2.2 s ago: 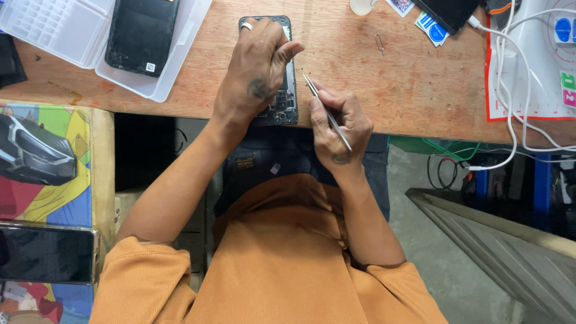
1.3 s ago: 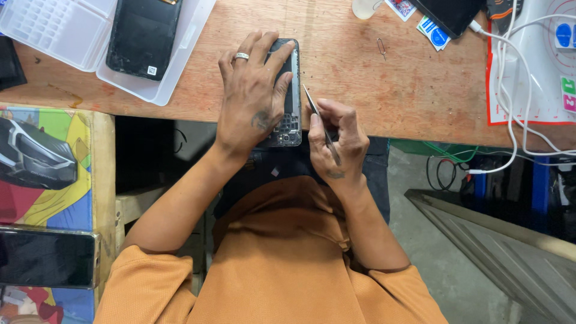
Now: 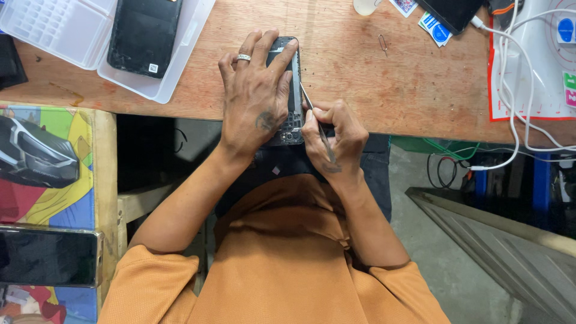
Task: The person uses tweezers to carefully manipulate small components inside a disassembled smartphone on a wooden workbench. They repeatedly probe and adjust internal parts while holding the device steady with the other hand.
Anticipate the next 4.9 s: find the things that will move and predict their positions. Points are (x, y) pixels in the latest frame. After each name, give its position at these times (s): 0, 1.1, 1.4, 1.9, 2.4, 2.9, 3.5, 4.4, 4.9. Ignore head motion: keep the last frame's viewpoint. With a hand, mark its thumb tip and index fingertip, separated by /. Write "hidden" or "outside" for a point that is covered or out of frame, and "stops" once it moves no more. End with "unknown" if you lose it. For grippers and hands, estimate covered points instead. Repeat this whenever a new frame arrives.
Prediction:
metal tweezers: (318, 123) (324, 135) (320, 137) (320, 130) (318, 132) (321, 132) (321, 132) (315, 125) (323, 130)
right hand: (312, 110)/(319, 116) (317, 120)/(325, 128) (315, 122)/(323, 130) (314, 115)/(323, 125) (313, 119)/(320, 126) (313, 118)/(319, 124) (314, 118)/(320, 126) (310, 113)/(317, 119) (315, 115)/(320, 125)

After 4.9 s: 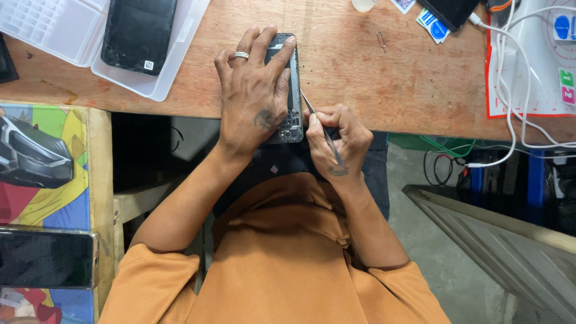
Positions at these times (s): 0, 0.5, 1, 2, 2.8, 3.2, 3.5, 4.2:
metal tweezers: (322, 129) (321, 130) (322, 128) (319, 135) (314, 135) (314, 134) (310, 105) (314, 120)
right hand: (314, 114)/(320, 124) (316, 115)/(322, 126) (314, 113)/(321, 123) (305, 126)/(315, 123) (304, 122)/(311, 123) (304, 121)/(311, 121) (303, 98)/(309, 98) (304, 110)/(311, 112)

